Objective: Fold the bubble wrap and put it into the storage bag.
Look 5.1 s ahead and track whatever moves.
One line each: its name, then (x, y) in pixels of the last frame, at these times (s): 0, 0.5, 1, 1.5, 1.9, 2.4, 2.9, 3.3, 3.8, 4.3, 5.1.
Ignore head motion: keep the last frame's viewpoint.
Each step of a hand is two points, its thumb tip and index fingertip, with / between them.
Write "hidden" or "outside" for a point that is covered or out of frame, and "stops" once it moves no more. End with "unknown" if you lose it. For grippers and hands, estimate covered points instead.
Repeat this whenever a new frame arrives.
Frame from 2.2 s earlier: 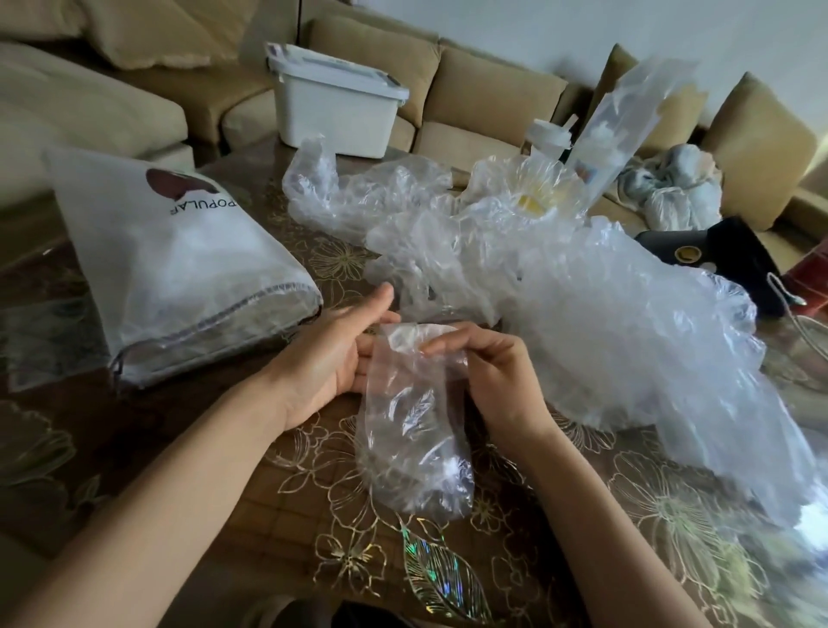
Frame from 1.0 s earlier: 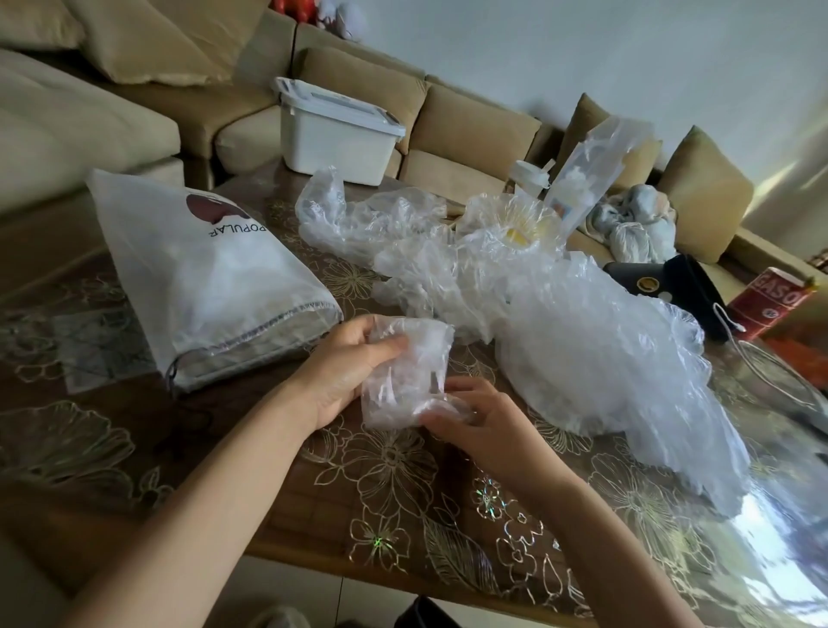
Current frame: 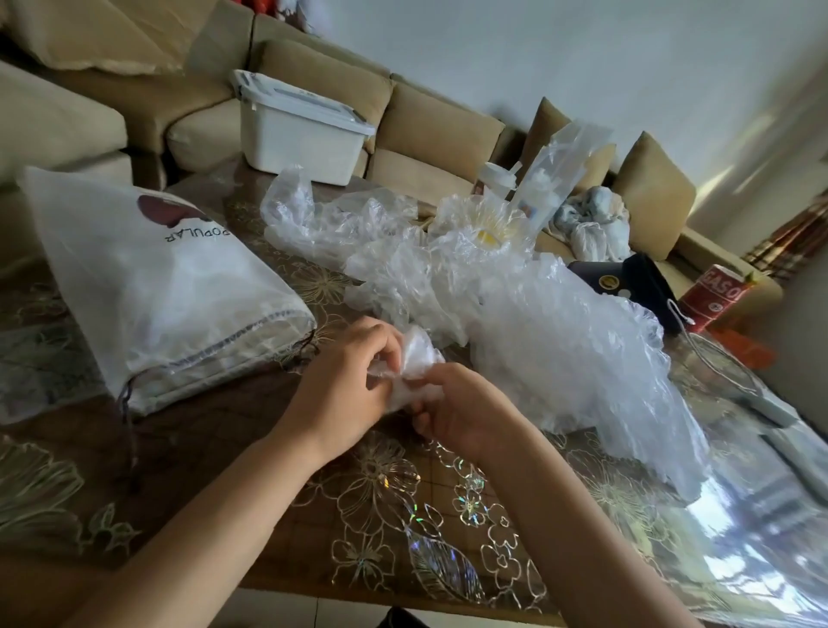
white drawstring storage bag with bear print: (166, 285) (166, 285) (166, 285) (166, 285) (195, 250) (180, 282) (161, 318) (147, 335) (208, 280) stops
clear plastic wrap piece: (410, 366) (416, 380) (401, 356) (340, 316) (281, 304) (246, 311) (163, 433) hidden hidden hidden hidden
clear plastic wrap piece: hidden hidden hidden hidden hidden hidden hidden hidden (434, 305) (433, 288) (438, 423)
left hand: (399, 372)/(394, 370) (388, 383)/(414, 367) (392, 346)/(354, 354) (203, 398)/(195, 308) (200, 233)/(209, 209) (183, 310)/(212, 291) (54, 412)/(128, 336) (40, 454)/(83, 398) (187, 357)/(173, 314) (181, 324)/(156, 306) (391, 383)/(390, 373)
right hand: (401, 386)/(397, 376) (401, 364)/(385, 358) (417, 334)/(404, 338) (342, 331)/(349, 330) (283, 324)/(295, 306) (191, 323)/(204, 316) (204, 417)/(171, 374) (214, 423)/(199, 383) (401, 380)/(410, 340) (455, 341)/(444, 323) (541, 326)/(524, 314)

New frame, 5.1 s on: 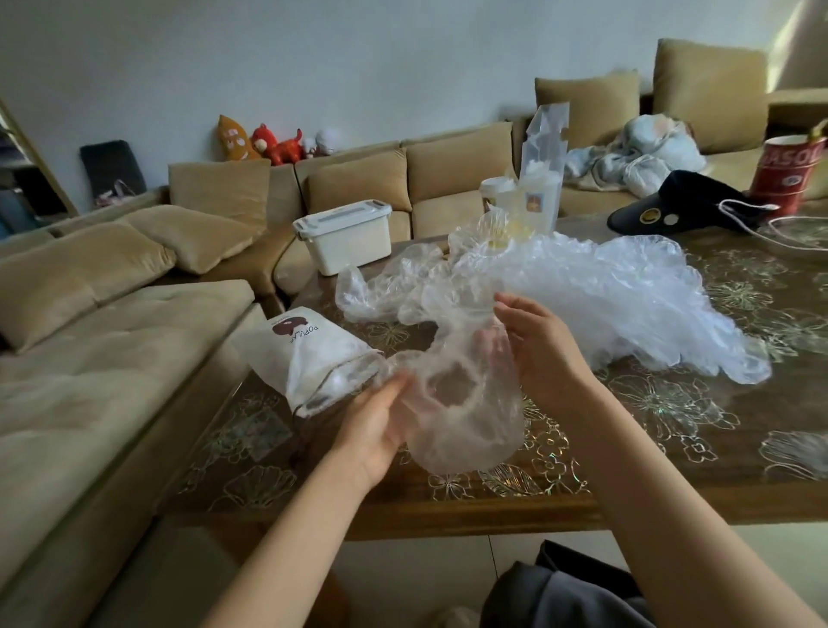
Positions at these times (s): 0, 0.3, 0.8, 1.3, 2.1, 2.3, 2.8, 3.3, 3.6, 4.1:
clear plastic wrap piece: (455, 388) (439, 394) (427, 400) (433, 421) (411, 411) (400, 426) (411, 433) (409, 435) (408, 434) (339, 512)
left hand: (416, 375)/(423, 371) (370, 362)/(374, 356) (306, 393)/(326, 372) (412, 407)/(423, 372) (411, 444)/(412, 441) (393, 460)/(389, 442) (355, 432)/(359, 470) (358, 400)/(351, 439) (342, 393)/(353, 428) (323, 393)/(273, 428)
right hand: (482, 307)/(481, 302) (475, 368)/(475, 366) (428, 431)/(408, 428) (438, 416)/(431, 396) (465, 441)/(434, 405) (451, 421)/(437, 419) (452, 412)/(477, 422) (447, 394)/(467, 403) (449, 392)/(470, 402) (314, 423)/(320, 363)

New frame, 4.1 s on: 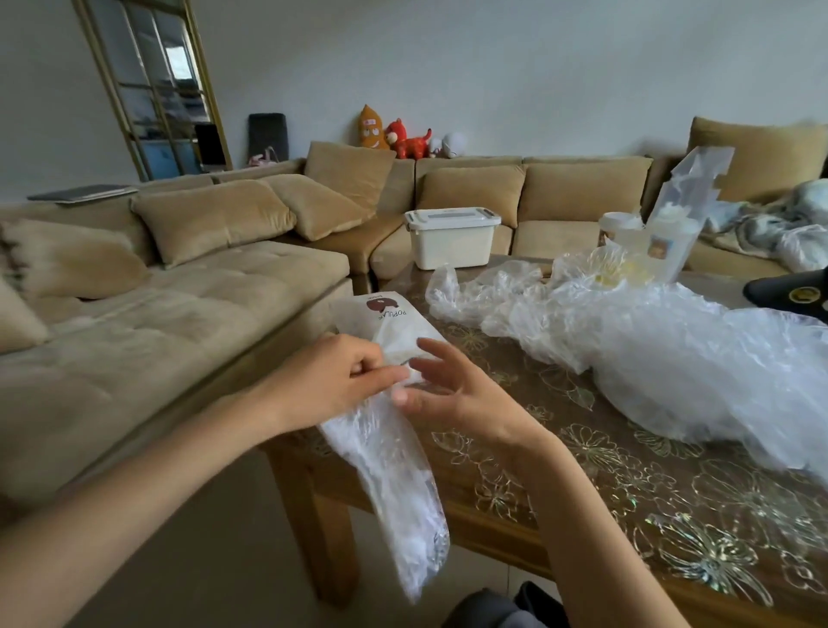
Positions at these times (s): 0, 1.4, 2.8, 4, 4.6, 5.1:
clear plastic wrap piece: (392, 479) (341, 452) (329, 405) (362, 406) (432, 380) (415, 378)
left hand: (408, 368)/(356, 385) (344, 399)/(361, 414) (327, 417)/(336, 399) (327, 399)/(346, 404) (383, 371)/(392, 341) (391, 336)/(396, 320)
right hand: (392, 393)/(407, 342) (384, 388)/(347, 397) (320, 411)/(336, 409) (362, 416)/(363, 400) (438, 386)/(439, 379) (413, 377)/(417, 371)

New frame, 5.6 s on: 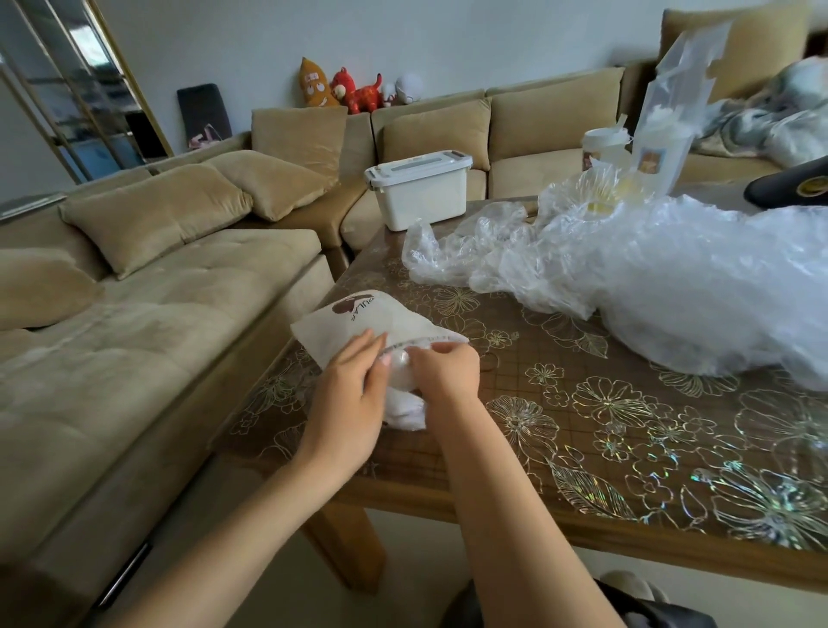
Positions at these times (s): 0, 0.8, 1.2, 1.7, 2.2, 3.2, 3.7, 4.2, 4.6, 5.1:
white drawstring storage bag with bear print: (369, 334) (395, 345) (401, 323) stops
clear plastic wrap piece: hidden hidden (814, 257) outside (554, 384) (523, 411) (541, 468) (525, 452) (516, 440) (505, 424)
left hand: (382, 351)/(381, 320) (430, 398)/(412, 349) (392, 369)/(399, 340) (438, 373)/(445, 361) (455, 398)/(427, 334) (458, 380)/(469, 396) (529, 394)/(522, 342) (499, 472)/(480, 401) (475, 483)/(498, 436) (450, 407)/(461, 431)
right hand: (414, 357)/(418, 353) (523, 346)/(507, 344) (694, 319)/(715, 279) (759, 290)/(764, 272) (491, 408)/(469, 412) (570, 361)/(590, 391) (547, 372)/(526, 334) (563, 380)/(555, 347) (559, 566)/(519, 416) (551, 411)/(565, 431)

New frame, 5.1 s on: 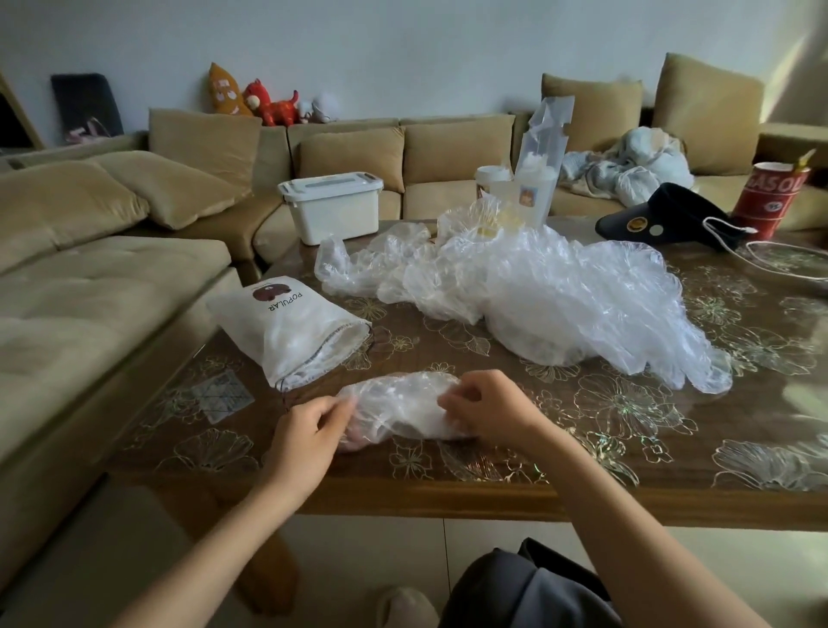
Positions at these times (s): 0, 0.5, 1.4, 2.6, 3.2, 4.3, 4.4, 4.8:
clear plastic wrap piece: (399, 407) (403, 396) (385, 400) (382, 416) (332, 375) (331, 381) (335, 383) (352, 402)
left hand: (353, 397)/(362, 418) (363, 375)/(354, 395) (332, 294)/(354, 313) (390, 381)/(407, 376) (341, 392)/(361, 372) (328, 419)/(338, 378) (327, 417)/(341, 382) (348, 414)/(377, 388)
right hand: (438, 395)/(449, 410) (464, 369)/(461, 364) (363, 378)/(366, 373) (431, 384)/(395, 392) (367, 412)/(350, 324) (379, 380)/(379, 347) (372, 415)/(365, 336) (342, 408)/(357, 402)

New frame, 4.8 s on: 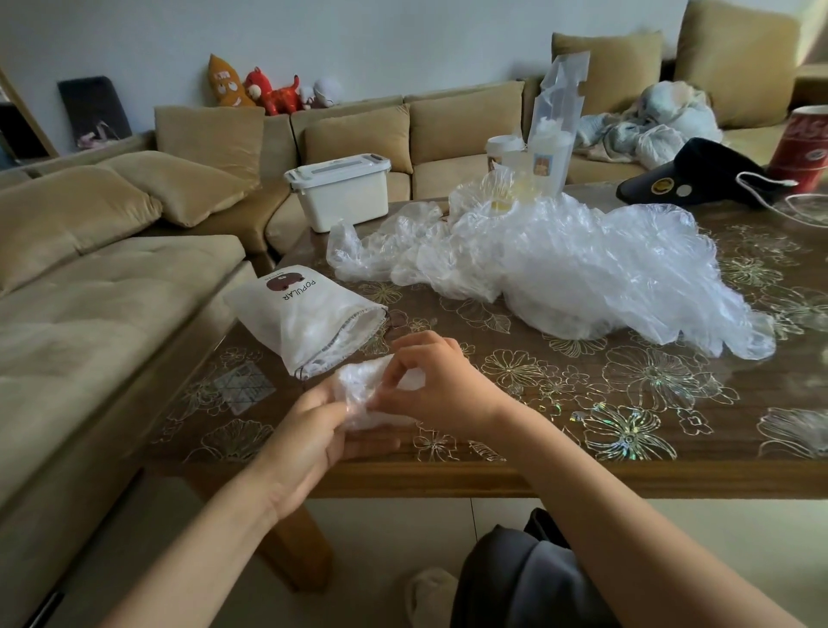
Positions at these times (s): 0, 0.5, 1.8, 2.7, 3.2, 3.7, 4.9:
white drawstring storage bag with bear print: (307, 317) (307, 317) (307, 317) (307, 317) (320, 320) (337, 330) (325, 312)
clear plastic wrap piece: (373, 391) (368, 354) (337, 372) (371, 359) (358, 366) hidden hidden
left hand: (370, 403)/(397, 376) (355, 366)/(374, 340) (320, 354)/(343, 340) (329, 344)/(311, 316) (328, 382)/(343, 315) (343, 411)/(355, 357) (424, 366)/(423, 348)
right hand: (364, 397)/(378, 391) (393, 392)/(395, 361) (344, 356)/(340, 362) (387, 360)/(383, 348) (349, 364)/(342, 356) (345, 378)/(334, 378) (602, 324)/(604, 298)

